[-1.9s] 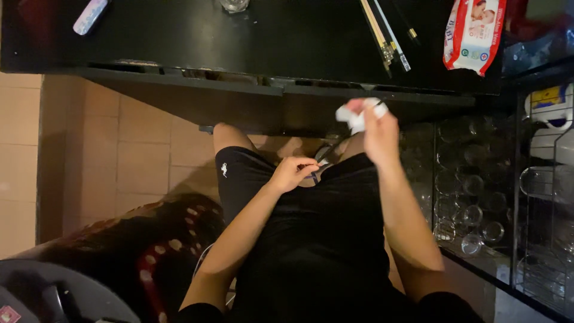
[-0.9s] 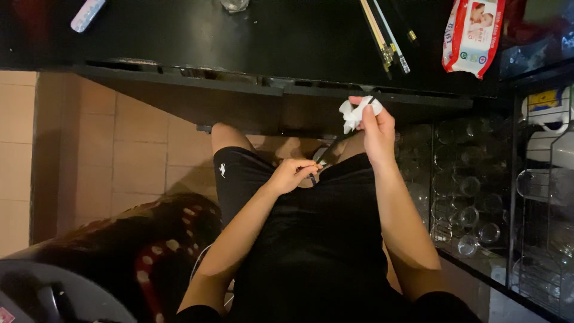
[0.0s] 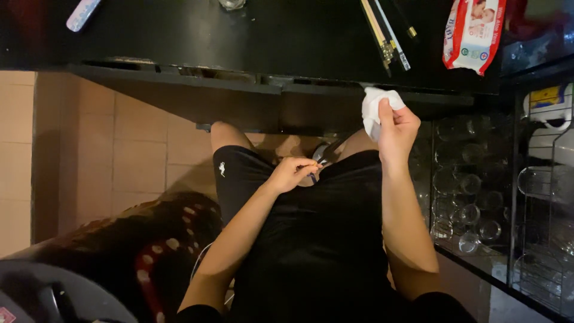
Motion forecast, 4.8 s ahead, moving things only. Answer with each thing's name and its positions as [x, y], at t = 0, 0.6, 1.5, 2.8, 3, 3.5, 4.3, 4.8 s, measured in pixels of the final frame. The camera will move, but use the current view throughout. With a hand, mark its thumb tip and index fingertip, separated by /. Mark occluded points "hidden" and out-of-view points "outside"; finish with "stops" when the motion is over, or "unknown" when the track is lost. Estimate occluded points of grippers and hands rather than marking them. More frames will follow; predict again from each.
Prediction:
white wet wipe: [378, 109] [339, 131] [348, 112] [310, 151] [343, 116] [327, 128] [363, 110] [319, 143]
black chopstick with gold end: [353, 133] [333, 140] [340, 130] [311, 145] [334, 134] [325, 135] [346, 129] [320, 142]
left hand: [315, 168]/[319, 166] [315, 170]/[317, 169] [308, 161]/[306, 161] [305, 165]/[304, 159] [309, 167]/[302, 165] [307, 163]/[305, 161] [309, 162]/[311, 161] [308, 161]/[310, 156]
right hand: [384, 99]/[377, 96] [339, 132]/[337, 128] [346, 118]/[346, 111] [308, 152]/[309, 145] [339, 123]/[340, 115] [326, 136]/[325, 133] [360, 114]/[360, 106] [323, 145]/[321, 141]

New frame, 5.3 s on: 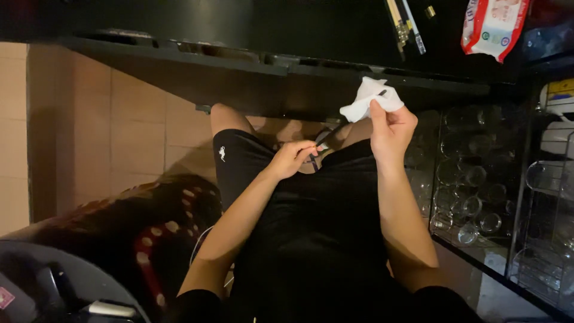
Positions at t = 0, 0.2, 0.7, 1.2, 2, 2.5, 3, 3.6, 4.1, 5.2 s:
white wet wipe: [371, 98] [349, 112] [370, 93] [350, 111] [373, 91] [337, 116] [384, 95] [387, 93] [348, 118] [370, 105]
black chopstick with gold end: [351, 119] [339, 121] [351, 115] [345, 120] [356, 111] [331, 120] [357, 119] [361, 117] [345, 121] [358, 119]
right hand: [374, 103]/[371, 97] [345, 119]/[345, 113] [366, 98]/[365, 93] [349, 117]/[349, 112] [374, 92]/[373, 88] [341, 120]/[339, 115] [393, 90]/[379, 88] [396, 90]/[391, 81] [354, 114]/[351, 111] [374, 104]/[373, 101]

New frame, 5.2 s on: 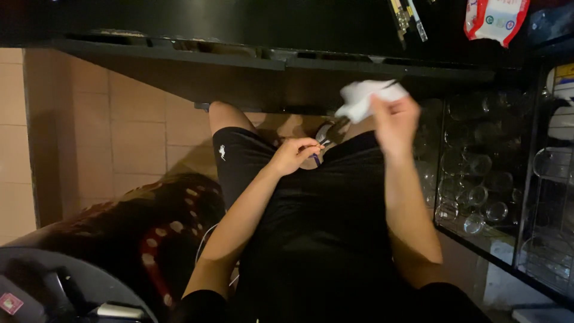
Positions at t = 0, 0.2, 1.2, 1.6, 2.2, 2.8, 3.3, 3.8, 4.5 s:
white wet wipe: [370, 98] [405, 90] [464, 105] [383, 151] [373, 147] [359, 147] [355, 143] [351, 112] [330, 133]
black chopstick with gold end: [358, 113] [360, 117] [352, 118] [341, 34] outside stops
pale lilac chopstick: hidden hidden hidden hidden hidden hidden outside [346, 123] [332, 126]
left hand: [318, 148]/[321, 146] [314, 146]/[323, 146] [314, 147]/[319, 148] [336, 91]/[342, 85] [318, 30]/[321, 10] outside [321, 101]/[326, 97] [322, 154]/[322, 142] [322, 150]/[324, 145]
right hand: [373, 98]/[373, 94] [409, 84]/[403, 82] [502, 118]/[489, 91] [414, 136]/[402, 137] [393, 136]/[382, 127] [371, 134]/[359, 131] [365, 128]/[354, 126] [351, 111]/[345, 100] [332, 132]/[329, 124]

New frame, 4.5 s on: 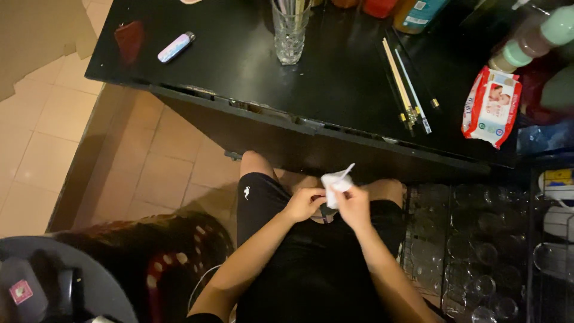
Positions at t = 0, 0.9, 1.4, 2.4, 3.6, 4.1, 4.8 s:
white wet wipe: [335, 187] [338, 185] [366, 173] [426, 178] [396, 182] [378, 157] [359, 158]
pale lilac chopstick: [338, 181] [342, 177] [348, 183] [413, 183] [373, 192] [358, 171] [346, 169]
left hand: [326, 201]/[329, 198] [328, 204]/[327, 199] [329, 202]/[333, 200] [282, 188]/[275, 172] [334, 203]/[338, 185] [323, 192]/[326, 189] [324, 189]/[328, 187]
right hand: [337, 186]/[336, 179] [340, 185]/[339, 178] [358, 171]/[359, 165] [426, 180]/[426, 176] [403, 181]/[401, 175] [375, 157]/[375, 152] [346, 168]/[348, 161]

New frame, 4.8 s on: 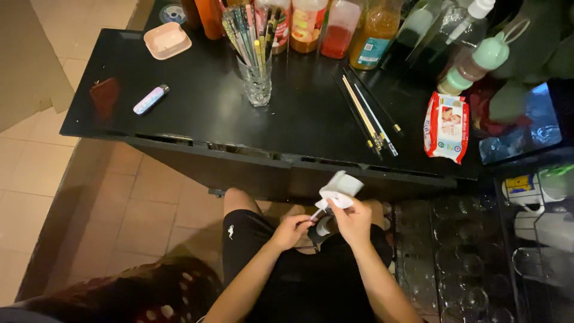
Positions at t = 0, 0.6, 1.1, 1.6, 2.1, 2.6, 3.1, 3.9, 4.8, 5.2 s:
white wet wipe: [339, 190] [325, 210] [319, 215] [331, 210] [321, 214] [339, 210] [324, 215] [332, 201] [338, 200] [328, 200]
pale lilac chopstick: [330, 201] [327, 212] [322, 209] [330, 212] [320, 216] [330, 217] [327, 208] [330, 204] [335, 205] [329, 203]
right hand: [328, 201]/[329, 194] [323, 207]/[323, 202] [317, 216]/[314, 208] [331, 213]/[328, 203] [321, 220]/[319, 212] [334, 210]/[336, 202] [321, 214]/[320, 208] [331, 202]/[330, 197] [335, 202]/[335, 197] [330, 199]/[329, 192]

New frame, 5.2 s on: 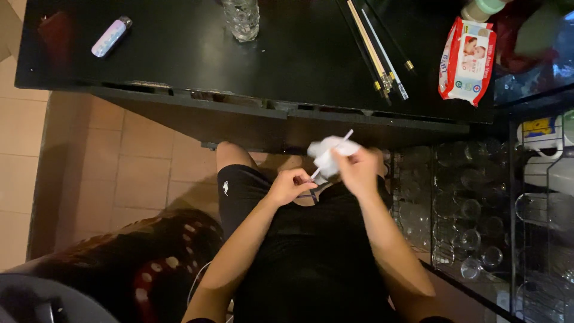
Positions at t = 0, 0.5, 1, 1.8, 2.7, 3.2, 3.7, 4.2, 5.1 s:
white wet wipe: [331, 153] [324, 163] [353, 141] [329, 154] [322, 169] [347, 140] [327, 160] [341, 145] [341, 144]
right hand: [334, 153]/[333, 145] [324, 160]/[323, 154] [353, 142]/[351, 135] [326, 155]/[326, 146] [320, 165]/[318, 157] [345, 143]/[344, 137] [326, 157]/[324, 150] [338, 143]/[337, 137] [336, 142]/[336, 135]

